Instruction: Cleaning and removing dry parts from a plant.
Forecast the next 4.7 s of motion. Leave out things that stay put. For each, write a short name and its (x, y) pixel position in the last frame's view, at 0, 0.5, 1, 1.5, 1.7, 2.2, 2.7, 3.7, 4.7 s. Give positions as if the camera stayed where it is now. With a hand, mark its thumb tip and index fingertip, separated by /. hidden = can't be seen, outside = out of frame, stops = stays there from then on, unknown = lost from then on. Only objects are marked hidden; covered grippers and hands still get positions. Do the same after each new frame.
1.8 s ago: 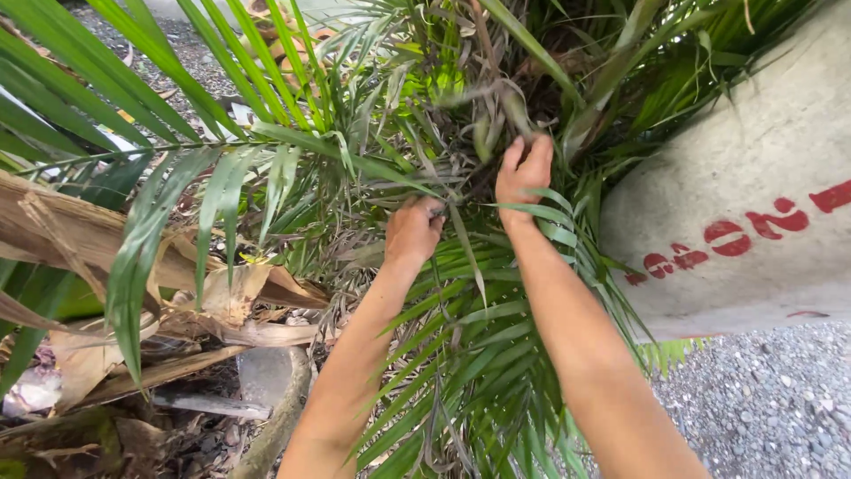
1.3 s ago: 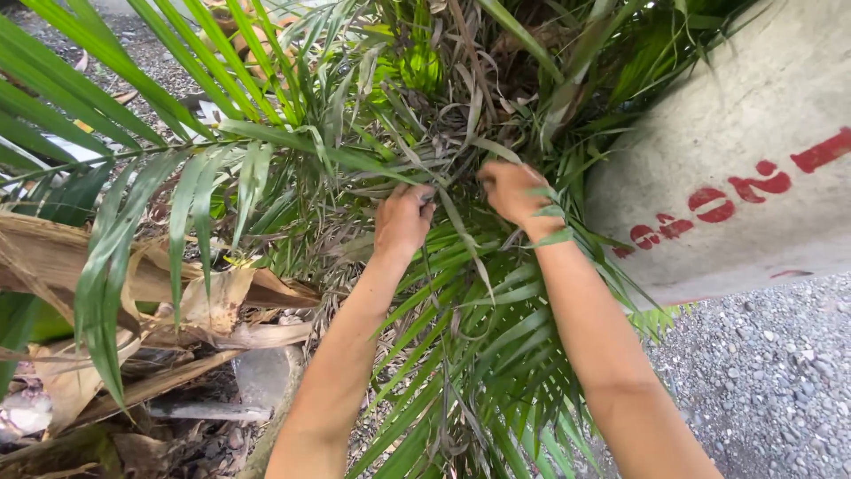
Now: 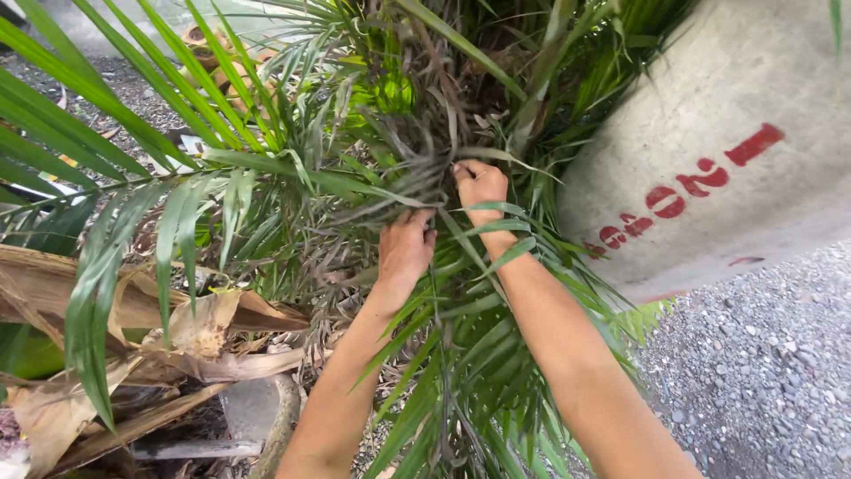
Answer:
left hand: (432, 231)/(433, 210) (436, 229)/(430, 212) (422, 234)/(418, 218) (416, 232)/(419, 220) (415, 231)/(419, 219) (413, 232)/(420, 223) (416, 234)/(424, 222) (426, 237)/(428, 228) (431, 233)/(436, 220)
right hand: (456, 165)/(456, 164) (392, 235)/(381, 223) (450, 177)/(445, 172) (433, 181)/(431, 171) (433, 185)/(434, 172) (436, 150)/(443, 148) (440, 165)/(439, 160) (431, 190)/(442, 179) (460, 178)/(466, 179)

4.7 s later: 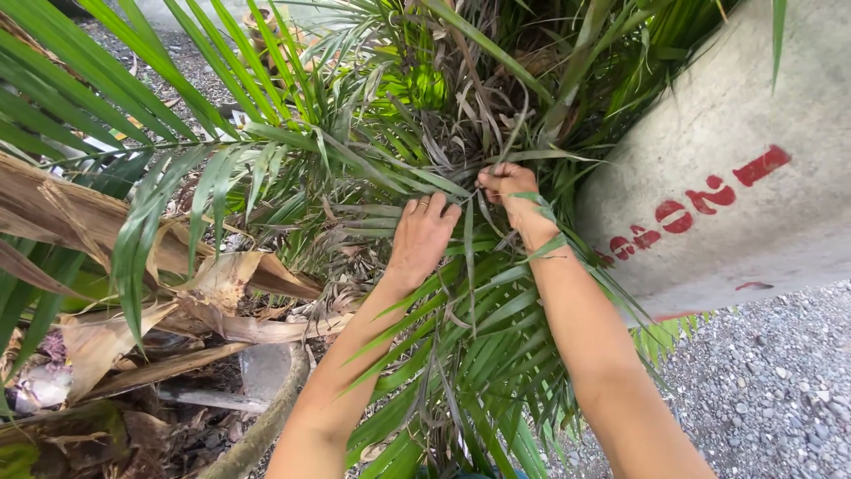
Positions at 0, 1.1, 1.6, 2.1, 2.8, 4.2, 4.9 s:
wilted grey-green palm frond: (425, 186) (436, 175) (436, 175) (431, 178) (420, 151) stops
left hand: (444, 224)/(451, 212) (463, 193)/(455, 189) (456, 199)/(453, 195) (437, 187)/(427, 174) (343, 157)/(334, 136) (452, 256)/(434, 221) (471, 169)/(465, 148)
right hand: (481, 174)/(487, 176) (459, 178)/(459, 178) (470, 163)/(477, 164) (449, 174)/(462, 172) (339, 286)/(331, 270) (486, 230)/(488, 210) (502, 160)/(514, 159)

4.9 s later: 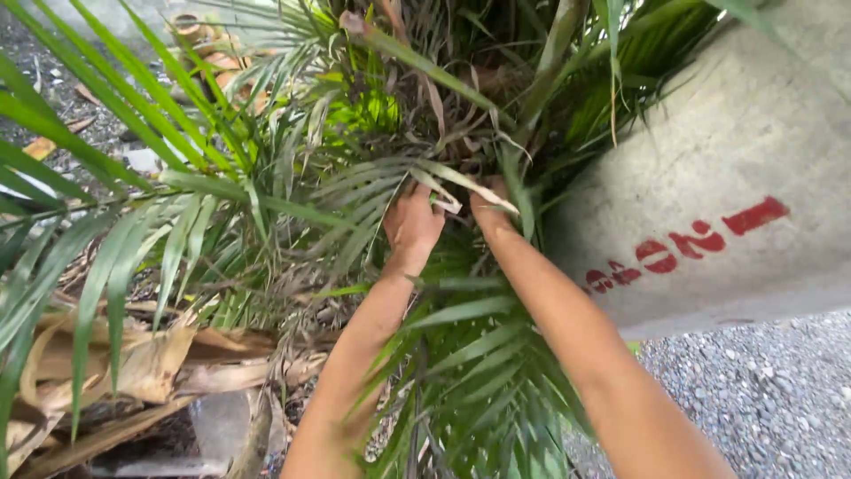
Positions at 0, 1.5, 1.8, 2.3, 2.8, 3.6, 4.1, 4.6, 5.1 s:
green palm frond with dry brown strands: (425, 373) (425, 373) (425, 373) (425, 373) (436, 422) (419, 404) (431, 407) (447, 425) (443, 399)
tuft of curled dry leaflets: hidden hidden hidden hidden hidden hidden hidden (413, 306) (411, 236)
left hand: (439, 202)/(430, 180) (387, 260)/(387, 246) (335, 300)/(325, 298) (349, 309)/(349, 293) (353, 287)/(346, 266) (366, 351)/(367, 314) (360, 356)/(352, 348) (416, 306)/(422, 298) (429, 279)/(418, 244)
right hand: (471, 182)/(483, 179) (407, 237)/(402, 238) (387, 255)/(388, 260) (397, 297)/(402, 298) (408, 327)/(414, 331) (404, 306)/(397, 288) (420, 314)/(403, 311) (424, 315)/(425, 294) (433, 279)/(442, 279)

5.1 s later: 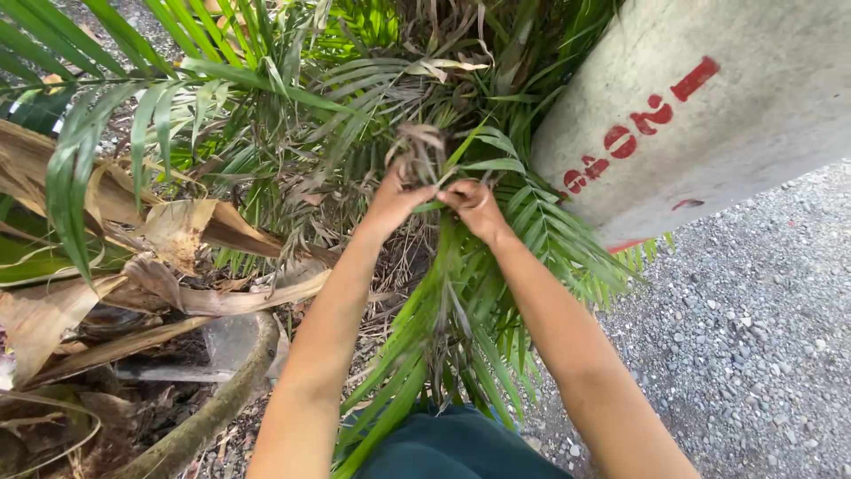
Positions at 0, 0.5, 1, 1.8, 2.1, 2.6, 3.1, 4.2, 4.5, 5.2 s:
green palm frond with dry brown strands: (443, 306) (435, 284) (435, 287) (427, 272) (419, 266) (420, 261) (425, 262) (427, 288) (434, 283) (411, 266)
tuft of curled dry leaflets: (419, 150) (391, 147) (407, 139) (402, 134) (400, 129) (402, 133) (403, 140) (410, 149) (420, 132) (406, 131)
left hand: (435, 189)/(426, 158) (428, 172)/(422, 169) (431, 171)/(426, 163) (424, 176)/(416, 180) (417, 171)/(414, 167) (418, 166)/(414, 165) (424, 170)/(426, 173) (425, 179)/(427, 171) (434, 176)/(432, 176) (429, 158)/(428, 153)
right hand: (438, 195)/(447, 197) (432, 175)/(433, 183) (434, 185)/(439, 178) (425, 182)/(436, 176) (424, 186)/(425, 179) (425, 175)/(429, 174) (444, 183)/(440, 188) (437, 180)/(435, 187) (447, 165)/(445, 179) (434, 162)/(440, 167)

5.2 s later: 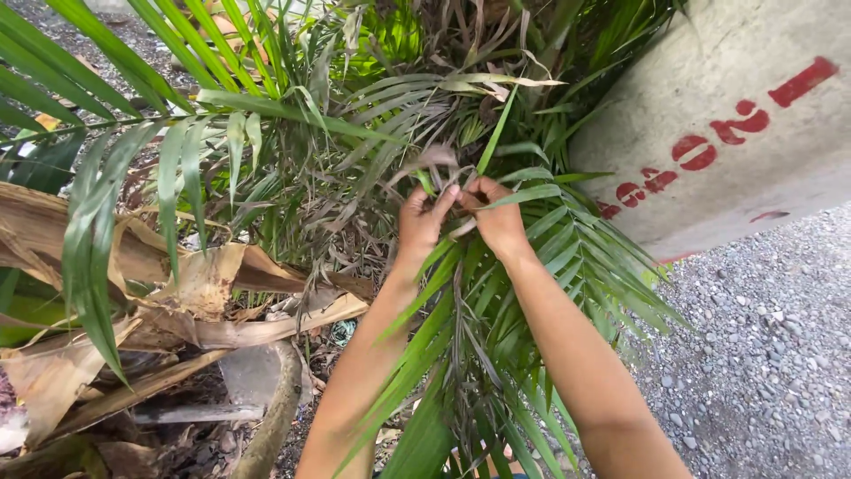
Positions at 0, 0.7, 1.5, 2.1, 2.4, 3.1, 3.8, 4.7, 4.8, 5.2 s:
green palm frond with dry brown strands: (459, 326) (457, 316) (458, 313) (460, 310) (463, 306) (470, 315) (469, 323) stops
tuft of curled dry leaflets: (428, 164) (430, 159) (430, 177) (408, 179) (419, 185) (430, 190) (421, 196) (417, 190) (417, 190) (424, 196)
left hand: (454, 191)/(452, 185) (455, 181)/(451, 178) (465, 180)/(461, 167) (434, 173)/(432, 169) (447, 176)/(444, 173) (455, 184)/(446, 181) (444, 184)/(438, 180) (440, 178)/(437, 176) (441, 178)/(437, 175) (448, 187)/(439, 175)
right hand: (459, 193)/(464, 198) (483, 166)/(477, 148) (469, 176)/(471, 173) (482, 182)/(482, 169) (468, 174)/(465, 162) (459, 181)/(463, 182) (463, 179)/(458, 179) (471, 140)/(466, 171) (465, 149)/(469, 194) (456, 181)/(453, 183)

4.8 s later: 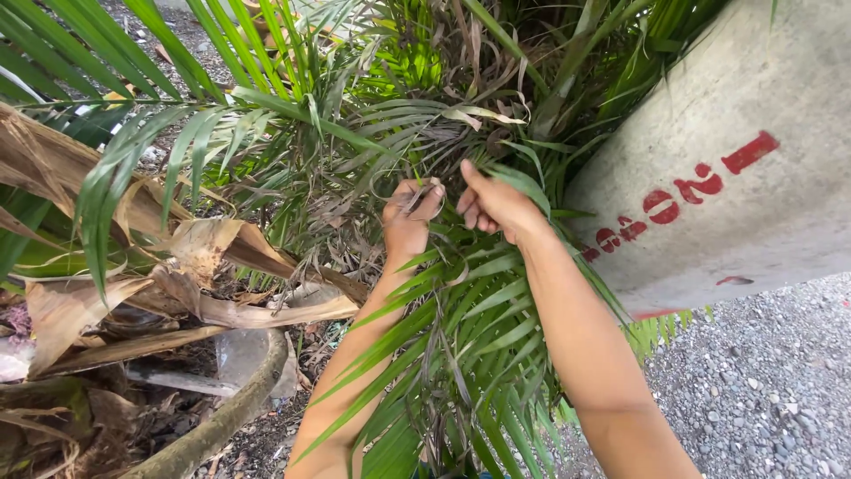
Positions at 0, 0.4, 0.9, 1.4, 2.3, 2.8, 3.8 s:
tuft of curled dry leaflets: (415, 196) (422, 203) (412, 176) hidden hidden hidden hidden
left hand: (439, 188)/(436, 185) (443, 197)/(438, 186) (388, 167)/(389, 152) (451, 225)/(445, 231) (446, 215)/(451, 211) (421, 213)/(424, 217) (412, 215)/(415, 217)
right hand: (465, 166)/(464, 209) (455, 195)/(452, 197) (454, 211)/(448, 208) (461, 209)/(459, 214) (470, 214)/(463, 216) (460, 187)/(448, 180) (421, 223)/(415, 213)

